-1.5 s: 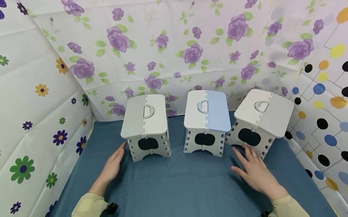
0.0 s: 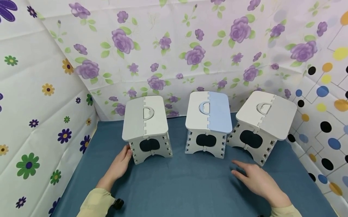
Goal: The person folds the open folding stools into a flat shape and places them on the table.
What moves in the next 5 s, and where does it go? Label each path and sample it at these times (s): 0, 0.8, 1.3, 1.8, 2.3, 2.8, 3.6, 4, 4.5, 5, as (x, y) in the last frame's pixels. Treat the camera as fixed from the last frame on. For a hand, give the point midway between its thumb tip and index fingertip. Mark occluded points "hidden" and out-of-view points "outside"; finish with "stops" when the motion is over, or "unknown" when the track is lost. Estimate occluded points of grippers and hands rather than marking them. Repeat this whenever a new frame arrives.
pale green and white folding stool: (147, 128) (143, 132) (142, 133) (142, 135) (140, 138) (144, 140) stops
left hand: (130, 144) (133, 152) (134, 157) (138, 160) (148, 164) (161, 163) (112, 143) (127, 150) (129, 152) (129, 159)
right hand: (227, 165) (215, 171) (208, 173) (203, 175) (192, 175) (180, 163) (173, 158) (166, 156) stops

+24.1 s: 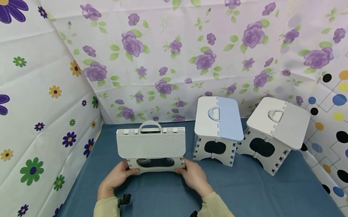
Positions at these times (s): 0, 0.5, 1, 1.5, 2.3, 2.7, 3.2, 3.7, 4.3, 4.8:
pale green and white folding stool: (152, 149) (152, 149) (152, 149) (153, 150) (152, 152) (152, 153) (151, 155) (151, 155) (150, 156) (151, 153)
left hand: (140, 165) (141, 163) (140, 164) (133, 155) (135, 160) (136, 162) stops
right hand: (173, 164) (174, 164) (174, 165) (181, 159) (180, 163) (178, 165) stops

